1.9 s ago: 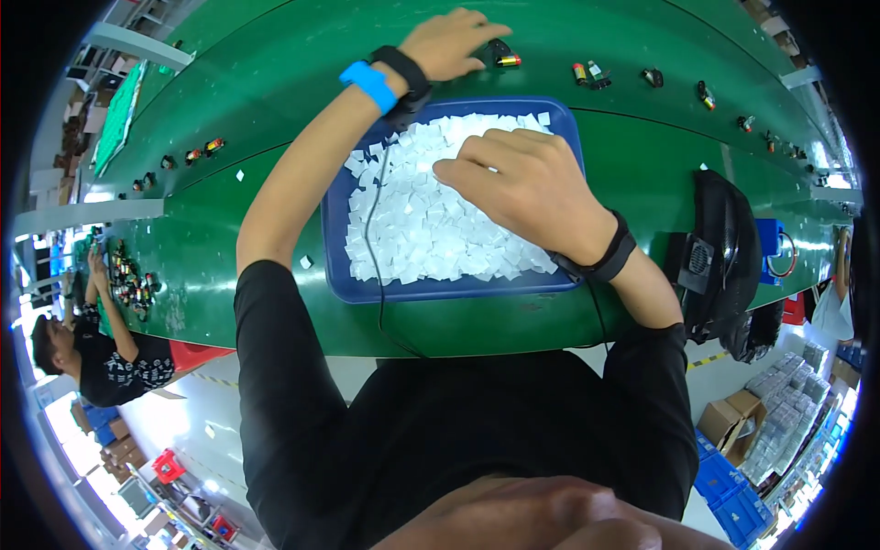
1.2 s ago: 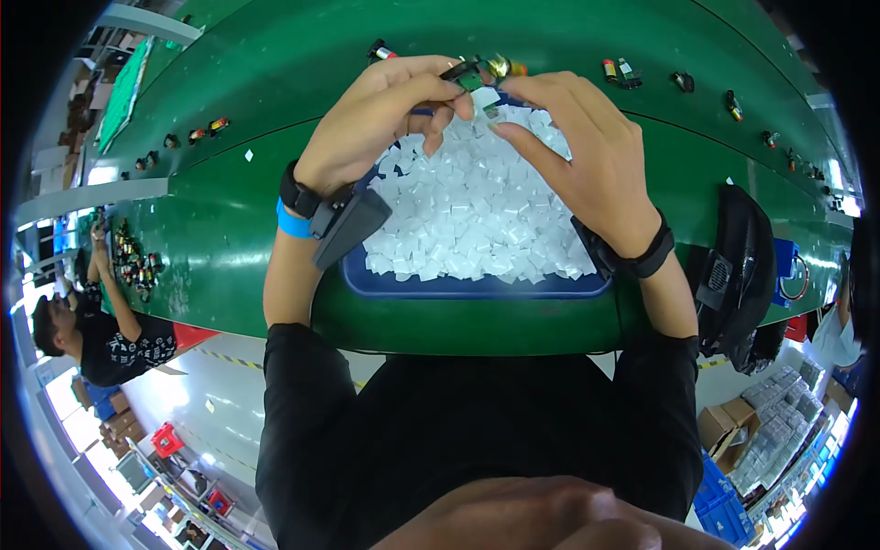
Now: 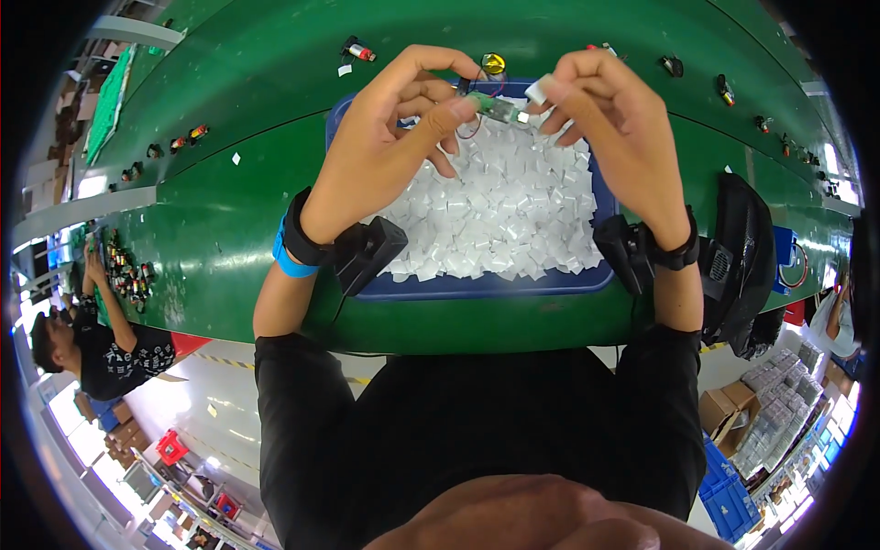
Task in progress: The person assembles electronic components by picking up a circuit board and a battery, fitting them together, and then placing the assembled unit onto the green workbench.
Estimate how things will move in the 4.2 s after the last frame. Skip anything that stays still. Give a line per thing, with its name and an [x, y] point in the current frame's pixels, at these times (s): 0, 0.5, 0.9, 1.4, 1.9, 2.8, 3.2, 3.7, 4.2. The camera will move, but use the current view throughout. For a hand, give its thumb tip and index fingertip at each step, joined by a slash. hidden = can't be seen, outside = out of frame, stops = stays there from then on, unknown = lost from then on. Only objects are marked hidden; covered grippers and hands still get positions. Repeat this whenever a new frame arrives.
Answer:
circuit board with wired battery: [491, 99] [500, 128] [504, 128] [482, 125] [480, 125] [494, 122] [495, 110] [508, 127] [499, 96]
left hand: [474, 115]/[476, 78] [484, 150]/[493, 107] [483, 130]/[494, 99] [467, 141]/[491, 101] [477, 147]/[492, 106] [501, 147]/[499, 99] [494, 133]/[484, 82] [501, 148]/[497, 92] [497, 115]/[494, 94]
right hand: [546, 99]/[543, 83] [538, 135]/[513, 90] [526, 151]/[521, 121] [518, 143]/[509, 127] [519, 137]/[514, 119] [534, 131]/[534, 106] [526, 152]/[534, 115] [538, 132]/[518, 112] [533, 130]/[524, 111]

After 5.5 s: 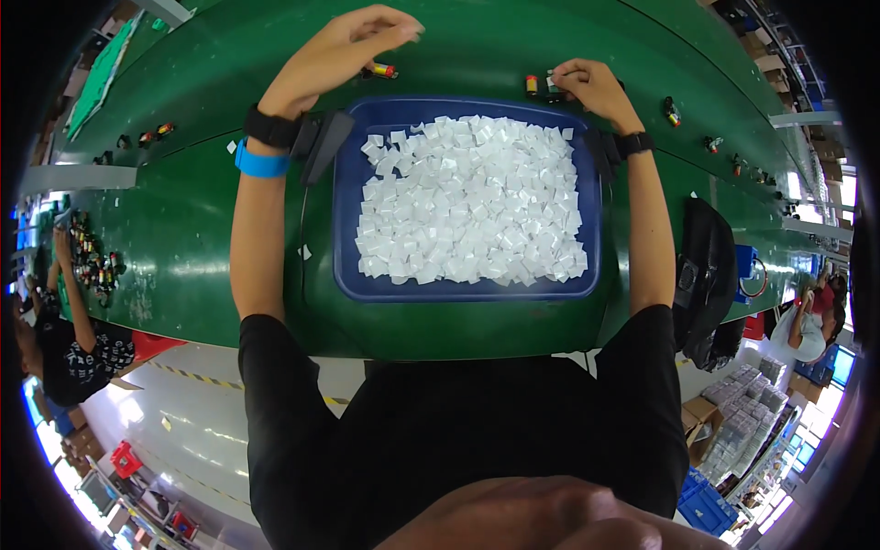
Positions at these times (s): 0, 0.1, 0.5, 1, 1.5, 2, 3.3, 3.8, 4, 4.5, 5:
circuit board with wired battery: [546, 88] [528, 80] [515, 83] [506, 84] [507, 95] [510, 99] [536, 116] [522, 123] [517, 121] [528, 90] [541, 104]
left hand: [408, 33]/[412, 31] [439, 63]/[443, 67] [497, 168]/[490, 159] [491, 78]/[495, 120] [492, 124]/[504, 125] [497, 129]/[496, 107] [497, 128]/[502, 102] [502, 123]/[521, 99] [501, 136]/[519, 113] [517, 114]/[516, 77] [517, 124]/[518, 79]
right hand: [548, 75]/[548, 69] [547, 73]/[543, 66] [529, 77]/[535, 66] [539, 103]/[543, 90] [536, 132]/[536, 115] [528, 127]/[535, 114] [543, 132]/[552, 112] [538, 151]/[543, 138] [537, 140]/[540, 127] [556, 122]/[578, 96] [547, 124]/[564, 87]

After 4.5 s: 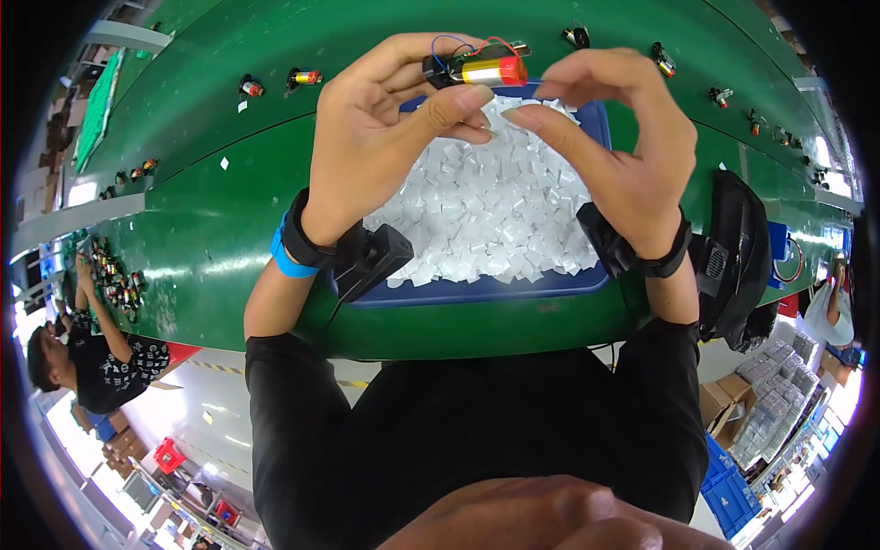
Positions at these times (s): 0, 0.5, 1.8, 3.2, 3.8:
circuit board with wired battery: [476, 70] [490, 88] [373, 49] [366, 58] [366, 58]
circuit board with wired battery: [576, 37] [576, 37] [576, 37] [496, 99] [501, 80]
left hand: [482, 102]/[480, 54] [486, 114]/[477, 56] [392, 48]/[382, 53] [466, 103]/[480, 84] [496, 120]/[485, 60]
right hand: [538, 105]/[557, 66] [520, 109]/[536, 58] [576, 19]/[577, 11] [504, 119]/[516, 45] [528, 95]/[533, 77]

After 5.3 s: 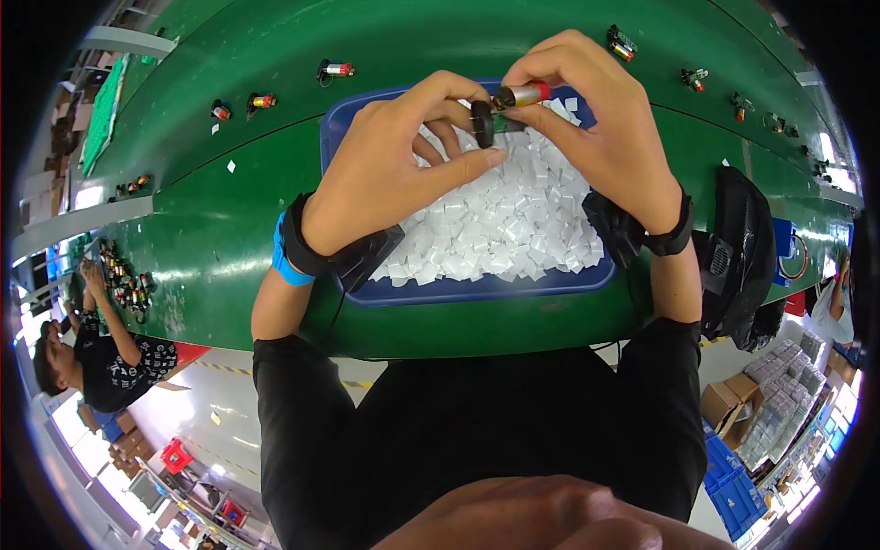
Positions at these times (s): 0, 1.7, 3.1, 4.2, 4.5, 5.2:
circuit board with wired battery: [505, 110] [479, 84] [472, 89] [350, 69] [320, 68] [320, 68]
circuit board with wired battery: [622, 44] [622, 44] [622, 44] [552, 34] [476, 98] [468, 89]
left hand: [485, 156]/[479, 108] [478, 110]/[473, 58] [463, 96]/[482, 75] [378, 31]/[384, 34] [461, 94]/[470, 104] [482, 135]/[472, 77]
right hand: [524, 111]/[517, 81] [519, 114]/[525, 83] [515, 122]/[516, 71] [566, 34]/[574, 29] [525, 128]/[508, 113] [515, 119]/[514, 89]

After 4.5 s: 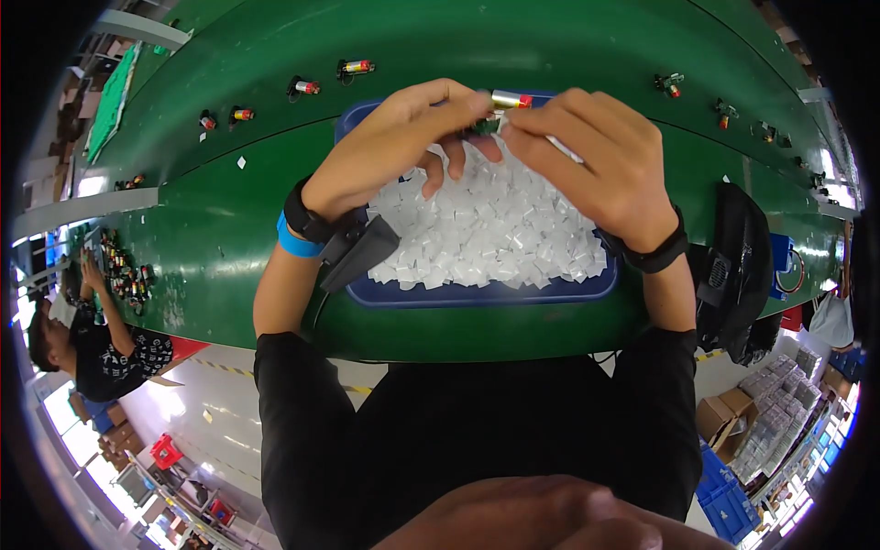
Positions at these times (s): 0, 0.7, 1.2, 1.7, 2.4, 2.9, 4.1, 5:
circuit board with wired battery: [500, 110] [496, 101] [507, 96] [501, 93] [496, 125] [491, 131] [506, 122] [345, 62]
left hand: [483, 104]/[487, 115] [501, 146]/[494, 89] [505, 141]/[500, 85] [494, 132]/[493, 77] [482, 141]/[501, 92] [489, 163]/[516, 122] [488, 140]/[489, 88] [367, 65]/[357, 58]
right hand: [542, 141]/[528, 126] [533, 132]/[535, 103] [540, 115]/[544, 97] [546, 104]/[547, 69] [533, 144]/[528, 133] [534, 149]/[528, 135] [523, 141]/[511, 113] [643, 58]/[647, 47]

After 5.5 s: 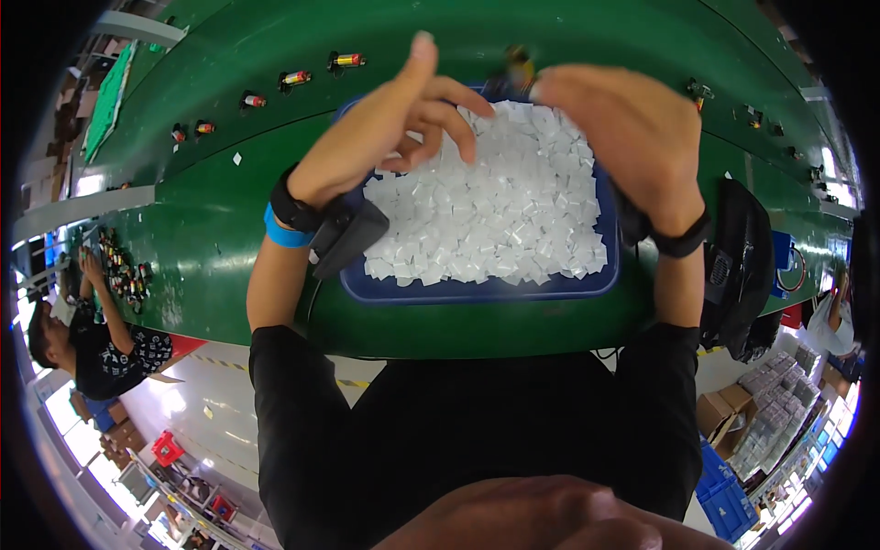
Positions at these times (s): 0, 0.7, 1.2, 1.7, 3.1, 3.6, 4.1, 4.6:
circuit board with wired battery: [513, 76] [490, 103] [482, 100] [492, 100] [481, 123] [478, 124] [482, 123] [483, 99]
left hand: [446, 62]/[470, 100] [492, 146]/[483, 81] [488, 137]/[477, 84] [492, 137]/[485, 82] [475, 120]/[492, 88] [471, 147]/[496, 108] [486, 154]/[498, 107] [469, 116]/[470, 52]
right hand: [571, 97]/[562, 81] [535, 134]/[537, 132] [532, 119]/[536, 107] [552, 88]/[548, 83] [528, 145]/[522, 126] [520, 144]/[519, 131] [520, 136]/[520, 126] [510, 147]/[524, 98]

